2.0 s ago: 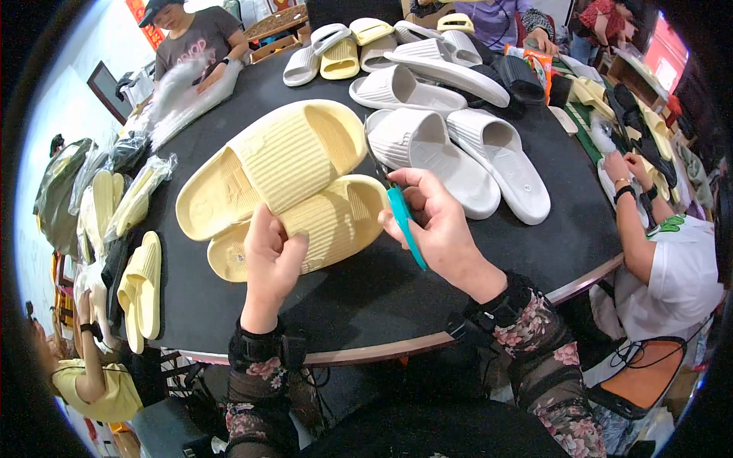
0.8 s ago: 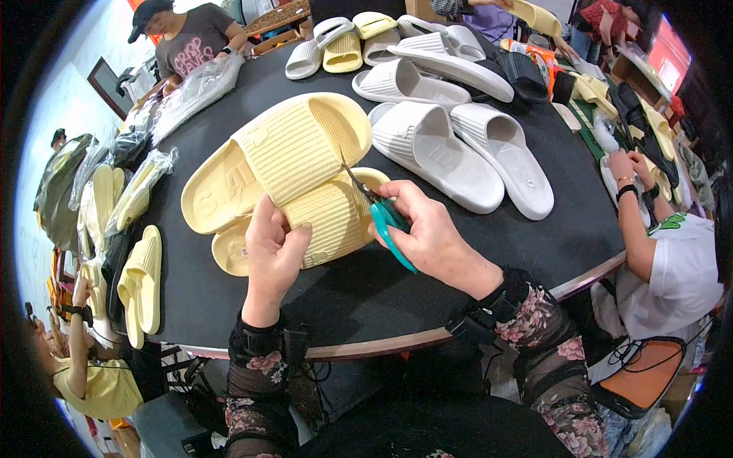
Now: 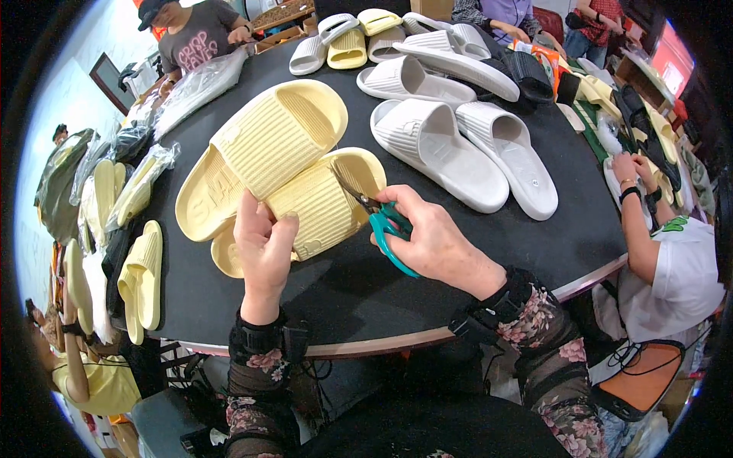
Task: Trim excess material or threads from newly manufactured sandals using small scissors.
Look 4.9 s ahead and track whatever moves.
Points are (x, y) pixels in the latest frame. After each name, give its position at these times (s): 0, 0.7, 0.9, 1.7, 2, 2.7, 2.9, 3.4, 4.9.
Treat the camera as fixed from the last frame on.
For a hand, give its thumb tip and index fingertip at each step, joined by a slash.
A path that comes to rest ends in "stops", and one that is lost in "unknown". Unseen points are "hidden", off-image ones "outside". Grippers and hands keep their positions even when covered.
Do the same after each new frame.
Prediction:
teal-handled scissors: (378, 214) (384, 201) (390, 196) (403, 193) (457, 174) (436, 178) (404, 192) (414, 187) (399, 194)
pair of yellow sandals: (281, 183) (293, 178) (300, 181) (332, 157) (402, 104) (430, 110) stops
pair of yellow sandals: (140, 277) (140, 277) (140, 277) (140, 277) (140, 277) (140, 277) (125, 308) (145, 276) (334, 222)
left hand: (289, 214)/(270, 168) (286, 205)/(269, 166) (290, 205)/(275, 172) (322, 168)/(319, 147) (396, 110)/(398, 85) (182, 188)/(176, 178) (112, 287)/(112, 285) (129, 261)/(132, 259) (306, 216)/(298, 194)
right hand: (382, 231)/(383, 199) (379, 216)/(386, 189) (381, 209)/(389, 182) (389, 211)/(394, 174) (434, 201)/(445, 150) (420, 196)/(426, 158) (392, 209)/(393, 172) (402, 206)/(407, 171) (390, 211)/(393, 175)

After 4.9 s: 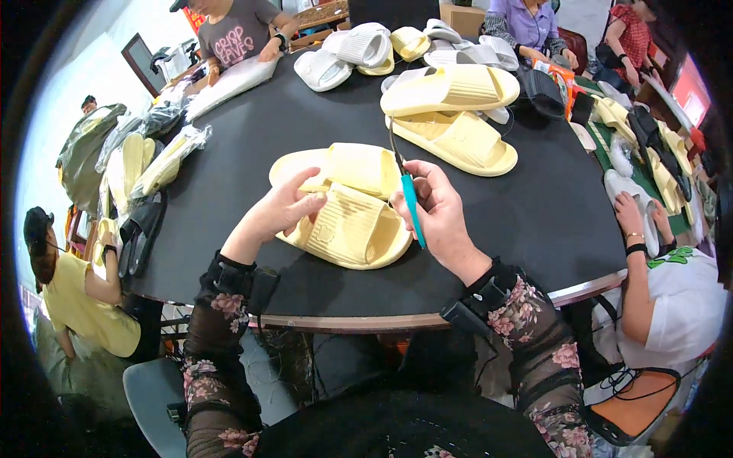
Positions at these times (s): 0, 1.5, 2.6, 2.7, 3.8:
teal-handled scissors: (407, 183) (384, 208) (388, 205) (388, 205) (394, 197)
pair of yellow sandals: (347, 200) (291, 138) (319, 147) (319, 147) (324, 152)
left hand: (323, 197)/(319, 179) (268, 161)/(258, 140) (290, 173)/(281, 148) (290, 173)/(281, 148) (311, 186)/(303, 155)
right hand: (397, 196)/(403, 167) (382, 227)/(387, 196) (387, 223)/(393, 195) (387, 223)/(393, 195) (390, 215)/(399, 183)

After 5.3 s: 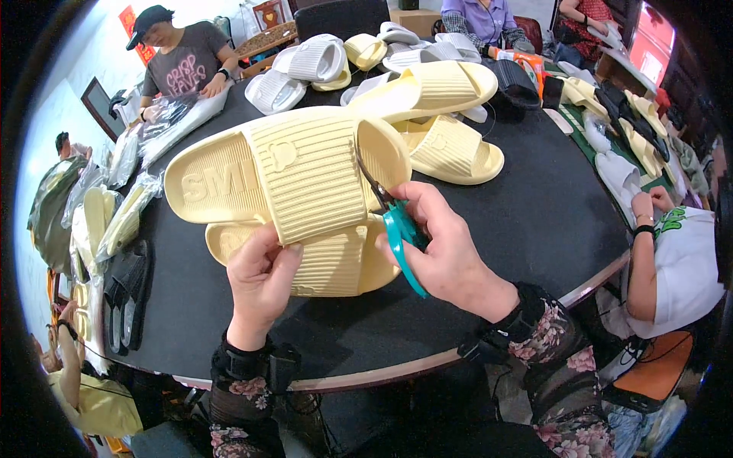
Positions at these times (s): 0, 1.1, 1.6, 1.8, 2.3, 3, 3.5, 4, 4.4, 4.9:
teal-handled scissors: (393, 212) (393, 211) (399, 209) (400, 213) (442, 194) (580, 151) (408, 236) (366, 259) (325, 275) (362, 233)
pair of yellow sandals: (307, 206) (304, 207) (312, 212) (324, 220) (367, 225) (446, 185) (455, 199) stops
pair of black sandals: (127, 294) (127, 294) (127, 294) (127, 294) (127, 294) (127, 294) (141, 287) (148, 278) (148, 278) (227, 262)
pair of small yellow sandals: hidden hidden hidden hidden (115, 312) (115, 312) (115, 312) (127, 288) (119, 294) (156, 275)
left hand: (293, 246)/(293, 223) (292, 246)/(293, 224) (282, 230)/(279, 201) (294, 226)/(293, 199) (377, 210)/(366, 181) (487, 179)/(491, 161) (146, 253)/(148, 247) (130, 295)/(130, 291) (128, 300)/(126, 292) (159, 286)/(157, 275)
right hand: (383, 238)/(394, 195) (380, 234)/(391, 199) (384, 233)/(392, 199) (385, 239)/(393, 200) (435, 219)/(438, 165) (577, 172)/(557, 135) (401, 258)/(395, 218) (360, 283)/(359, 247) (322, 296)/(315, 256) (352, 254)/(367, 201)

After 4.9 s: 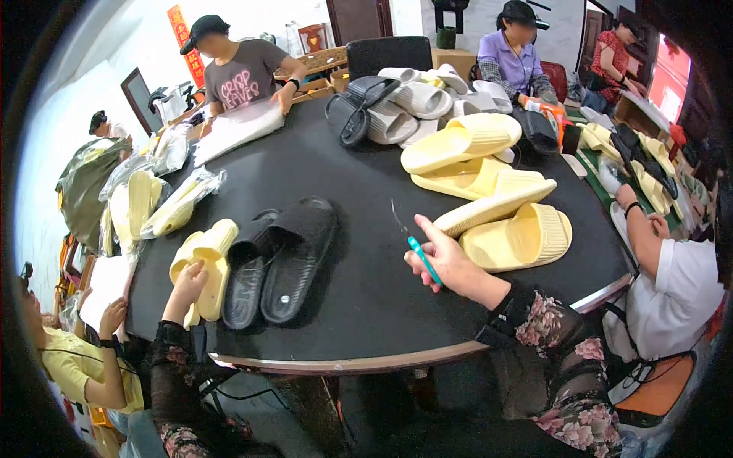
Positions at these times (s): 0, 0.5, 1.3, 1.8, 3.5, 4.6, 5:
teal-handled scissors: (413, 244) (474, 208) (458, 220) (452, 190) (477, 168) (430, 186) (416, 138)
pair of black sandals: (281, 261) (379, 268) (418, 275) (398, 263) (369, 268) stops
pair of small yellow sandals: (204, 263) (290, 237) (292, 224) stops
left hand: (203, 274)/(200, 265) (290, 244)/(284, 229) (393, 246)/(390, 245) (397, 260)/(394, 251) (291, 447)/(288, 439) (162, 357)/(171, 364) (229, 419)/(234, 429)
right hand: (406, 258)/(417, 220) (470, 217)/(471, 189) (453, 234)/(454, 216) (447, 208)/(439, 197) (478, 172)/(477, 185) (430, 192)/(426, 199) (415, 139)/(421, 156)

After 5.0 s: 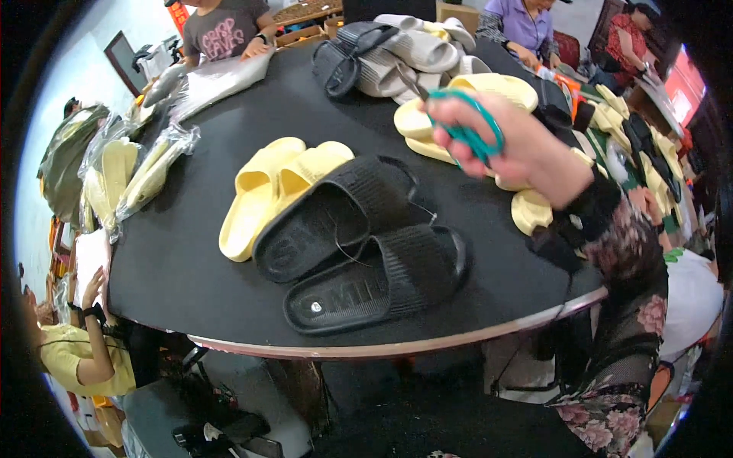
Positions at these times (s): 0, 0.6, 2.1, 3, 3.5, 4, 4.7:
teal-handled scissors: (435, 101) (409, 89) (420, 182) (408, 210) (404, 205) (409, 199) (409, 197)
pair of black sandals: (361, 244) (361, 244) (320, 168) (305, 162) (311, 162) (317, 163) (325, 159)
left hand: (218, 397)/(224, 405) (255, 415)/(261, 416) (315, 156)/(311, 139) (295, 168)/(286, 143) unknown
right hand: (435, 103)/(439, 124) (403, 72)/(401, 81) (412, 201)/(404, 174) (407, 230)/(408, 201) (410, 221)/(410, 196) stops

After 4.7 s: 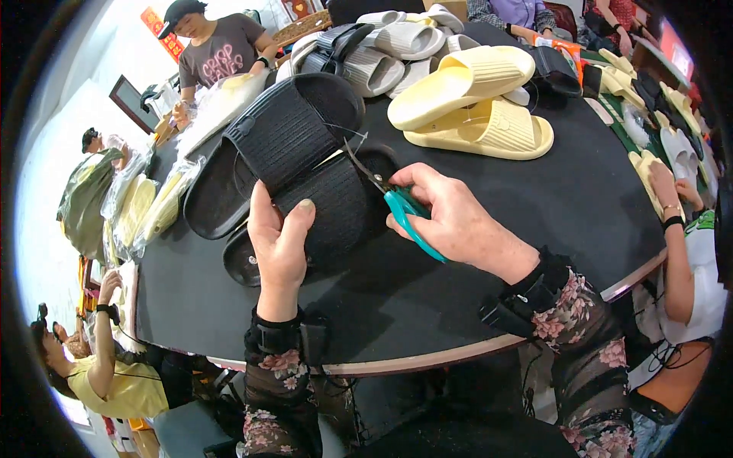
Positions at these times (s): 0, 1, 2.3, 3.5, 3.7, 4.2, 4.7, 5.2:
teal-handled scissors: (393, 195) (400, 183) (407, 171) (412, 162) (410, 164) (411, 164) (413, 162) (421, 153)
pair of black sandals: (295, 169) (314, 173) (328, 176) (331, 175) (331, 176) (332, 175) (330, 176) (305, 170)
left hand: (303, 200)/(286, 161) (310, 203)/(304, 165) (326, 211)/(321, 170) (329, 213)/(325, 174) (329, 211)/(323, 172) (328, 212)/(323, 176) (328, 211)/(322, 172) (308, 201)/(290, 163)
right hand: (394, 219)/(396, 190) (402, 205)/(404, 170) (407, 192)/(412, 158) (406, 184)/(415, 149) (406, 185)/(415, 151) (404, 187)/(413, 149) (407, 181)/(416, 151) (410, 172)/(418, 147)

